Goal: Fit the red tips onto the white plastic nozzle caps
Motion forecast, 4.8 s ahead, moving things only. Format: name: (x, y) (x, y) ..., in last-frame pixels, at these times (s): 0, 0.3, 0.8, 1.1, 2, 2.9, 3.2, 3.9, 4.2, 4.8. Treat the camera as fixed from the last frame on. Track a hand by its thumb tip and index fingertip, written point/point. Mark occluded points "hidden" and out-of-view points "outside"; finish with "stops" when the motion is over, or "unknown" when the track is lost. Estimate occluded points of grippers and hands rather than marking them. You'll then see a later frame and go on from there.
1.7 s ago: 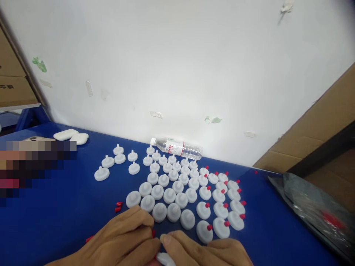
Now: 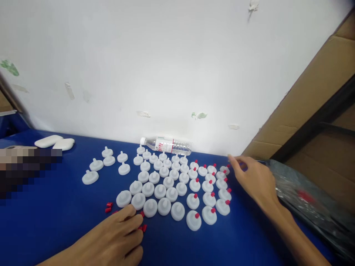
white nozzle cap: (177, 211) (177, 211) (177, 214) (184, 201) (163, 234) (163, 245) (160, 250) (222, 161) (223, 161) (217, 167)
small red tip: hidden hidden hidden hidden (154, 238) (147, 237) (178, 206) (221, 160) (220, 161) (217, 162)
left hand: (149, 256)/(140, 260) (153, 252)/(142, 259) (150, 248)/(141, 257) (148, 241)/(142, 258) (154, 233)/(156, 233) (135, 233)/(151, 233) unknown
right hand: (230, 158)/(231, 164) (208, 178)/(204, 179) (181, 208)/(179, 209) (186, 206)/(180, 205) (171, 232)/(161, 226) (163, 243)/(143, 238) (159, 247)/(143, 236) (224, 160)/(221, 157) (226, 161)/(223, 160) (222, 165)/(217, 163)

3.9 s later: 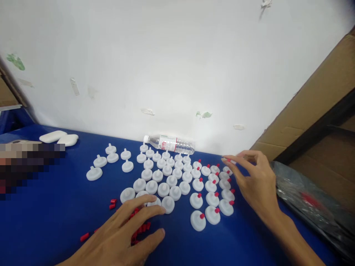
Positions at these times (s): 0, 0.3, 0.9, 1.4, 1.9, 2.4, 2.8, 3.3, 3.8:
white nozzle cap: (229, 160) (229, 161) (222, 167) (219, 167) stops
white nozzle cap: (168, 204) (168, 204) (168, 204) (168, 204) (173, 221) (168, 225) (173, 217) (172, 217) (174, 224)
left hand: (145, 234)/(164, 235) (141, 228)/(163, 230) (142, 229)/(160, 235) (144, 234)/(169, 230) (158, 257)/(177, 244) unknown
right hand: (229, 160)/(226, 157) (230, 161)/(227, 160) (226, 165)/(220, 163) (230, 162)/(225, 153) (220, 171)/(211, 166) (169, 231)/(168, 216) (175, 225)/(173, 211) (177, 221)/(170, 211) (172, 235)/(174, 223)

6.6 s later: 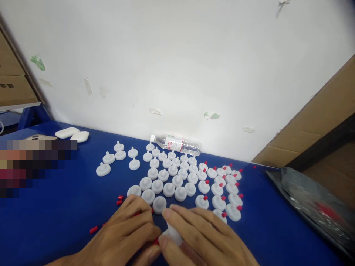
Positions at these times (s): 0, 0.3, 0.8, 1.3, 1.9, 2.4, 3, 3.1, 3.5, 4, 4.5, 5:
white nozzle cap: (173, 234) (221, 179) (249, 186) (248, 188) (246, 190) stops
white nozzle cap: (159, 205) (160, 204) (159, 236) (169, 224) (189, 209) (185, 214) (181, 225) (179, 233) (175, 240) (167, 253) (250, 161) (253, 179)
small red tip: (156, 241) (213, 186) (253, 179) (252, 182) (251, 186) stops
small red tip: hidden hidden hidden hidden hidden hidden hidden hidden (161, 231) (160, 244) (243, 154) hidden
left hand: (152, 241)/(162, 249) (145, 218)/(170, 210) (152, 236)/(176, 245) (144, 228)/(169, 235) (158, 222)/(159, 230) (151, 223)/(152, 228) (145, 232)/(161, 225) (144, 233)/(161, 229) (156, 236)/(161, 229) (154, 243)/(159, 248) (147, 217)/(169, 203) (148, 212)/(163, 198)
right hand: (176, 247)/(162, 237) (222, 187)/(215, 184) (249, 181)/(253, 184) (220, 186)/(215, 177) (190, 213)/(183, 200) (186, 217)/(179, 203) (182, 228)/(173, 209) (178, 233)/(171, 214) (171, 255)/(170, 225) (177, 252)/(167, 238) (247, 164)/(245, 160) (250, 175)/(253, 178)

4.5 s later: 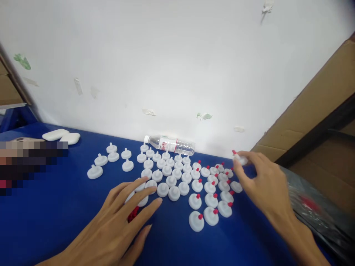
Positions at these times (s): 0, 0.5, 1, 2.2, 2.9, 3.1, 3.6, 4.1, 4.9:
white nozzle cap: (241, 159) (245, 176) (239, 175) stops
white nozzle cap: (142, 199) (142, 199) (142, 201) (171, 224) (173, 220) (170, 224) (170, 225) (168, 229) (232, 162)
small red tip: (234, 152) hidden hidden (243, 174) stops
small red tip: hidden hidden hidden hidden (153, 219) (153, 220) (153, 222) (153, 224) (225, 164)
left hand: (140, 216)/(162, 202) (142, 212)/(156, 198) (140, 208)/(155, 197) unknown
right hand: (237, 161)/(236, 158) (242, 172)/(245, 175) (237, 170)/(240, 175) (174, 219)/(165, 208) (171, 226)/(164, 205) (167, 230)/(162, 209) (166, 229)/(161, 207) (161, 237)/(161, 215) (230, 165)/(228, 161)

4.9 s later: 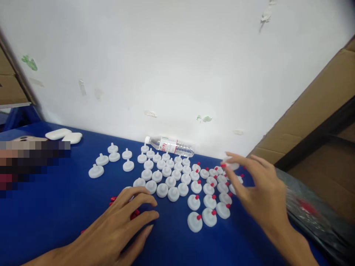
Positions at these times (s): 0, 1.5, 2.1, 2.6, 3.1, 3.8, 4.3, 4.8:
white nozzle cap: (231, 164) hidden (231, 173) stops
white nozzle cap: (183, 189) (183, 189) (183, 187) (189, 201) (176, 208) (165, 229) (181, 205) (195, 184)
small red tip: (224, 166) hidden (235, 169) stops
small red tip: hidden hidden hidden hidden hidden (149, 224) (147, 232) (193, 177)
left hand: (143, 220)/(163, 215) (143, 219)/(159, 227) (142, 216)/(149, 222) (148, 212)/(149, 220) (146, 217)/(158, 211) (149, 221)/(155, 223) (146, 227)/(149, 240) (144, 219)/(146, 223)
right hand: (228, 167)/(226, 164) (220, 174)/(214, 166) (192, 199)/(181, 185) (185, 206)/(182, 198) (184, 215)/(172, 216) (162, 237)/(163, 241) unknown

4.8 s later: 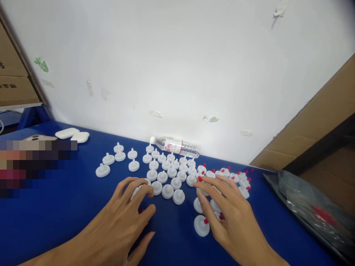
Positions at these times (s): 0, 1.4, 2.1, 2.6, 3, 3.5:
white nozzle cap: (202, 187) (190, 190) stops
white nozzle cap: (179, 197) (178, 197) (178, 225) (174, 236) (169, 240) (177, 205)
small red tip: (200, 179) hidden (193, 186) stops
small red tip: hidden hidden hidden (161, 225) (158, 232) (179, 202)
left hand: (151, 221)/(153, 225) (150, 225)/(167, 232) (150, 230)/(167, 229) (156, 225)/(167, 222) (153, 230)/(157, 240) (150, 218)/(163, 215)
right hand: (203, 196)/(193, 184) (183, 225)/(176, 201) (181, 230)/(171, 232) (179, 235)/(169, 244) (171, 239)/(165, 253) (175, 230)/(171, 207)

